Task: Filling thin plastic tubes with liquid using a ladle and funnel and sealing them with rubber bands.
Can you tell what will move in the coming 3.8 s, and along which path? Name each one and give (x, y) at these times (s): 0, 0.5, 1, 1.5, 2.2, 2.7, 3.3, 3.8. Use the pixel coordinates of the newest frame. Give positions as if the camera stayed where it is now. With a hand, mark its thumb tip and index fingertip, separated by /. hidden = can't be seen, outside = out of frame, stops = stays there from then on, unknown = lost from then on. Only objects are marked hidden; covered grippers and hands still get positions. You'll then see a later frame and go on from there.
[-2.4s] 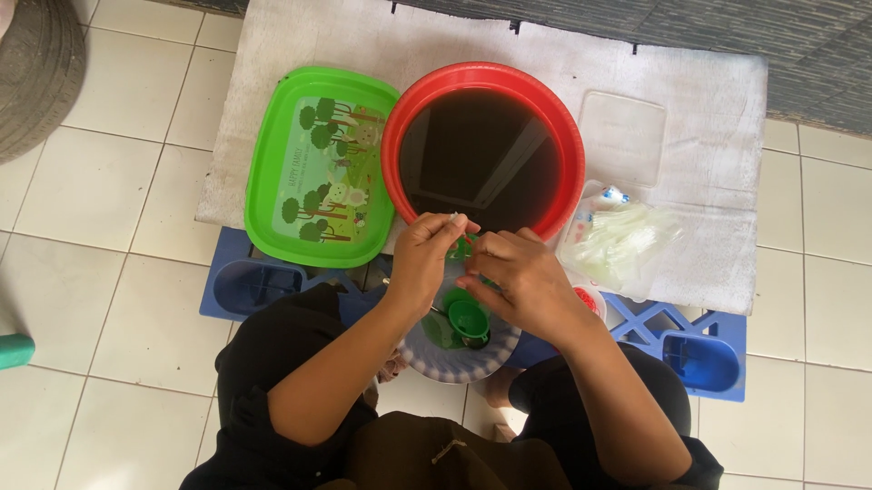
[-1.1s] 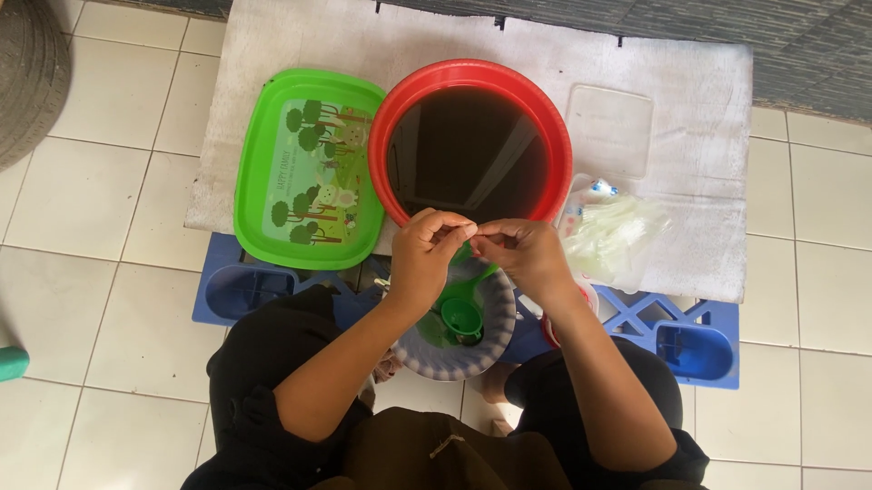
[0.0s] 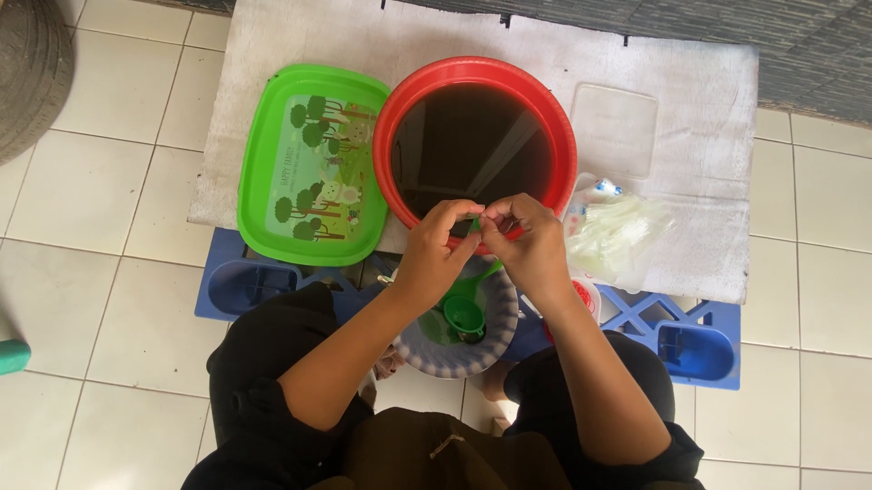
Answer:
thin plastic tube: (473, 229) (464, 228) (464, 229) (469, 263) (424, 204) (351, 229) (307, 240) (309, 236)
left hand: (480, 235)/(481, 211) (482, 224)/(473, 211) (482, 218)/(477, 209) (487, 227)/(482, 211) (381, 171)/(394, 177) (355, 222)/(349, 238) (313, 236)/(299, 254) (329, 239)/(328, 235)
right hand: (483, 225)/(485, 224) (477, 219)/(480, 218) (484, 215)/(487, 217) (478, 213)/(485, 216) (431, 251)/(450, 227) (406, 252)/(409, 220) (446, 211)/(451, 192) (484, 192)/(487, 171)

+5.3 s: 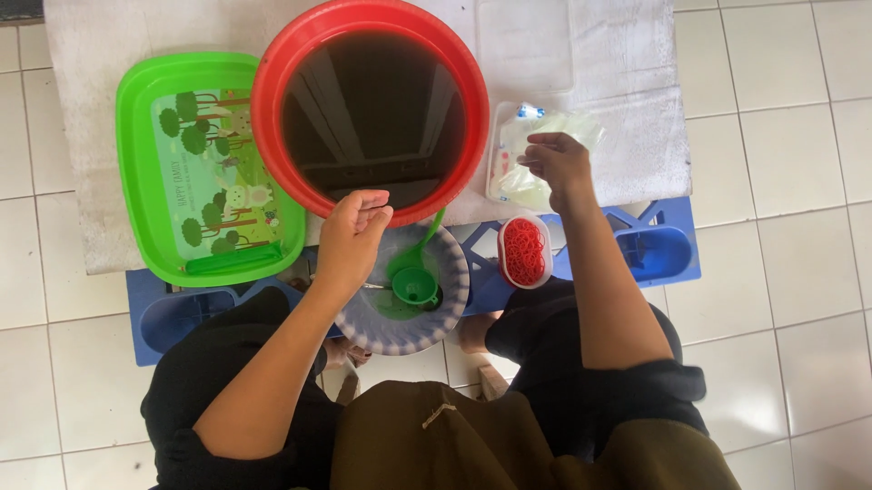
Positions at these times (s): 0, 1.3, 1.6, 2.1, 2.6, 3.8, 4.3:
thin plastic tube: hidden (339, 183) (335, 187) (336, 174) (346, 190) (346, 198) (355, 208)
green plastic funnel: (414, 286) (414, 286) (414, 286) (403, 276) (390, 159) (370, 164) (370, 169)
left hand: (391, 210)/(386, 197) (312, 163)/(314, 163) (342, 179)/(332, 174) (338, 180)/(327, 175) (347, 197)/(338, 194) (365, 191)/(357, 178) (375, 194)/(370, 181)
right hand: (525, 152)/(530, 140) (419, 237)/(393, 243) (423, 245)/(413, 242) (424, 278)/(426, 275) (429, 183)/(430, 177) (394, 198)/(390, 199) (367, 214)/(357, 206)

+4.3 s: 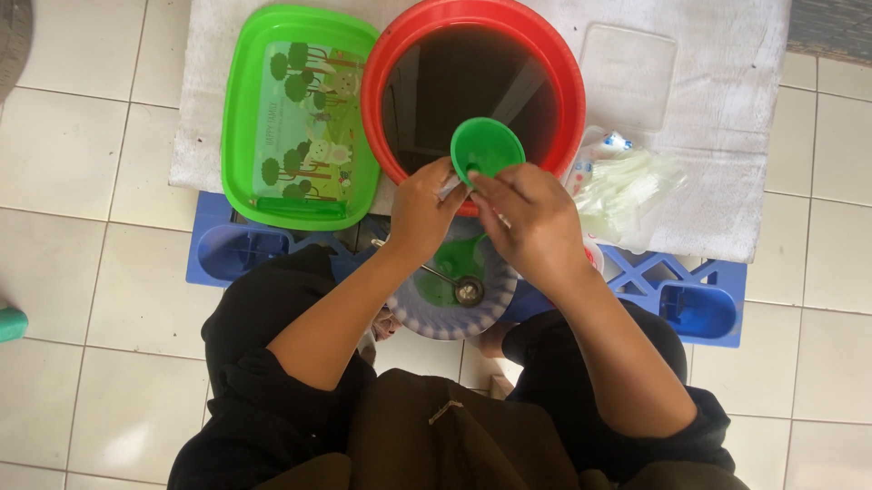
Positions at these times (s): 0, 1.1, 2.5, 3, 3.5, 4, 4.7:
thin plastic tube: (451, 186) (427, 146) hidden hidden hidden hidden (429, 158)
green plastic funnel: (486, 152) (424, 75) (422, 97) (466, 113) (472, 111) (456, 100) (442, 89)
green plastic ladle: (467, 249) (477, 256) (490, 114) (522, 82) (515, 86) (524, 68) (481, 172)
left hand: (474, 179)/(472, 165) (435, 118)/(427, 89) (425, 135)/(412, 127) (462, 147)/(450, 136) (466, 145)/(457, 131) (455, 130)/(449, 121) (447, 126)/(439, 114)
right hand: (478, 192)/(473, 182) (505, 251)/(505, 247) (524, 137)/(526, 138) (576, 112)/(573, 121) (572, 123)/(576, 119) (577, 118)/(584, 118) (505, 183)/(508, 176)

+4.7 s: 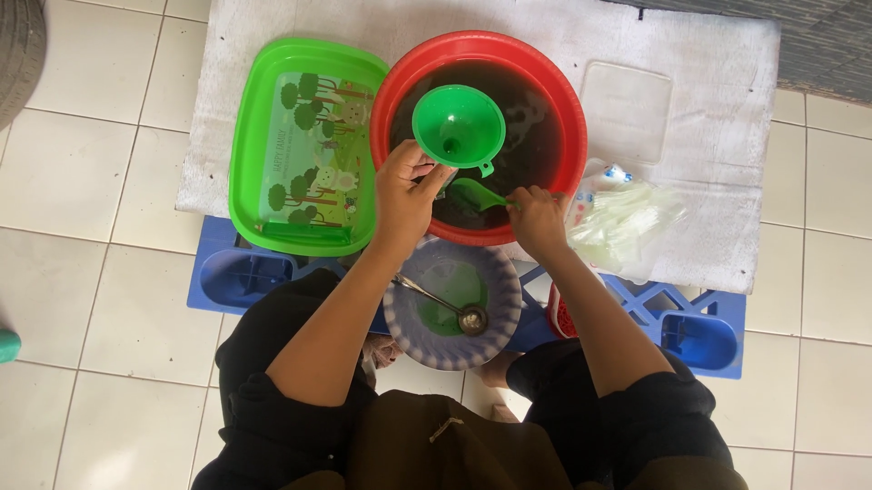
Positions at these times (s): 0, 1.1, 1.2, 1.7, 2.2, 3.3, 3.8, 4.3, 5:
thin plastic tube: (440, 189) (450, 202) (456, 206) (457, 205) (457, 204) (438, 196) (420, 183) hidden hidden
green plastic funnel: (458, 127) (469, 142) (473, 151) (485, 151) (485, 149) (454, 132) (427, 117) (457, 135) (495, 161)
green plastic ladle: (486, 199) (545, 118) (551, 112) (560, 119) (529, 138) (486, 202) (469, 201) (534, 129) (562, 127)
left hand: (459, 159)/(451, 147) (471, 170)/(464, 161) (473, 173)/(470, 170) (483, 174)/(478, 168) (481, 174)/(476, 162) (454, 154)/(450, 150) (427, 145)/(423, 130) (456, 158)/(453, 153) (491, 178)/(489, 173)
right hand: (509, 209)/(512, 203) (597, 144)/(587, 140) (615, 142)/(601, 138) (627, 149)/(615, 146) (586, 167)/(583, 157) (514, 207)/(514, 204) (504, 205)/(498, 204) (583, 152)/(575, 145) (628, 149)/(617, 144)

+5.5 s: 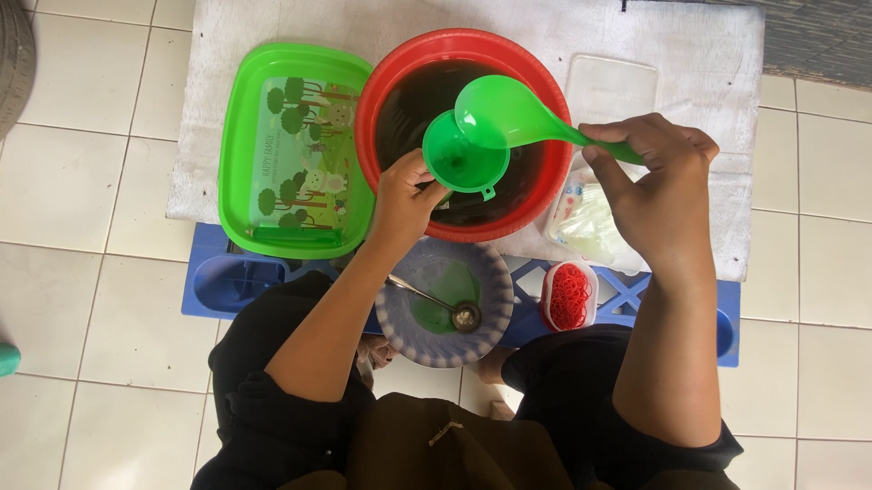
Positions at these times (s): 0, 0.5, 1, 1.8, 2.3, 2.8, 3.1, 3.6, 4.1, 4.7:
thin plastic tube: hidden (438, 201) (424, 196) (410, 188) (444, 208) (447, 207) (446, 207) (444, 207) (444, 206) (432, 211)
green plastic funnel: (466, 152) (461, 145) (442, 132) (424, 123) (469, 152) (470, 158) (469, 155) (471, 153) (470, 152) (456, 154)
green plastic ladle: (522, 118) (537, 80) (464, 196) (484, 148) (553, 115) (571, 140) (543, 136) (516, 134) (516, 129) (501, 208)
left hand: (459, 177)/(461, 159) (452, 174)/(456, 158) (442, 158)/(442, 151) (422, 150)/(424, 147) (461, 180)/(465, 164) (465, 178)/(471, 166) (463, 178)/(469, 162) (462, 179)/(470, 163) (461, 178)/(469, 162) (452, 177)/(455, 169)
right hand: (589, 152)/(577, 136) (606, 122)/(601, 109) (503, 204)/(501, 196) (541, 160)/(532, 153) (623, 137)/(606, 132) (601, 148)/(591, 145) (602, 147)/(591, 143) (604, 147)/(594, 139) (610, 145)/(595, 137) (546, 220)/(541, 208)

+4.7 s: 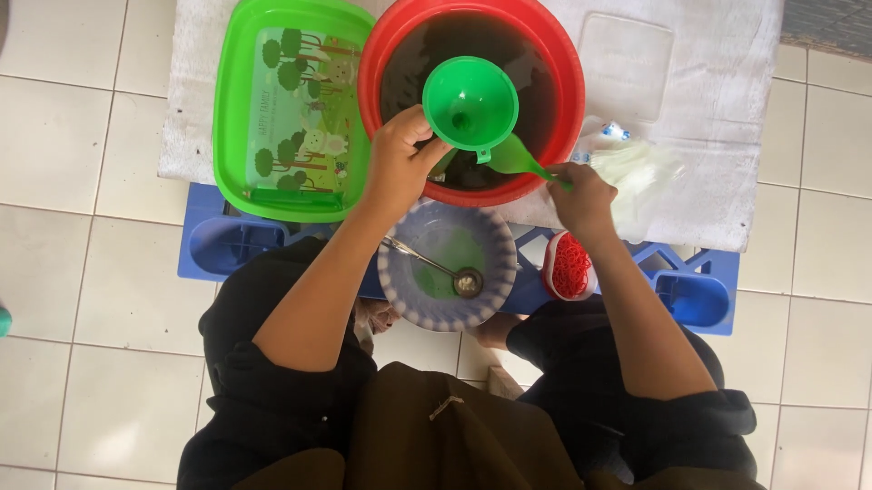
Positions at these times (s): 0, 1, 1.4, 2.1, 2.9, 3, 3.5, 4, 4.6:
thin plastic tube: (441, 166) (455, 172) (469, 180) (474, 137) (486, 175) (489, 181) (496, 162) (484, 177) (487, 183)
green plastic funnel: (470, 103) (490, 117) (503, 126) (464, 243) (454, 235) stops
green plastic ladle: (519, 159) (532, 222) stops
left hand: (464, 130)/(467, 121) (476, 141)/(479, 139) (484, 148)/(491, 141) (472, 129)/(481, 125) (503, 153)/(508, 142) (509, 157)/(497, 142) (509, 165)/(514, 148) (497, 138)/(505, 154) (497, 134)/(503, 148)
right hand: (553, 184)/(548, 171) (502, 186)/(501, 182) (526, 157)/(524, 142) (485, 243)/(482, 241) (491, 170)/(497, 151) (491, 173)/(493, 149) (497, 156)/(500, 155) (465, 189)/(495, 173) (454, 201)/(504, 168)

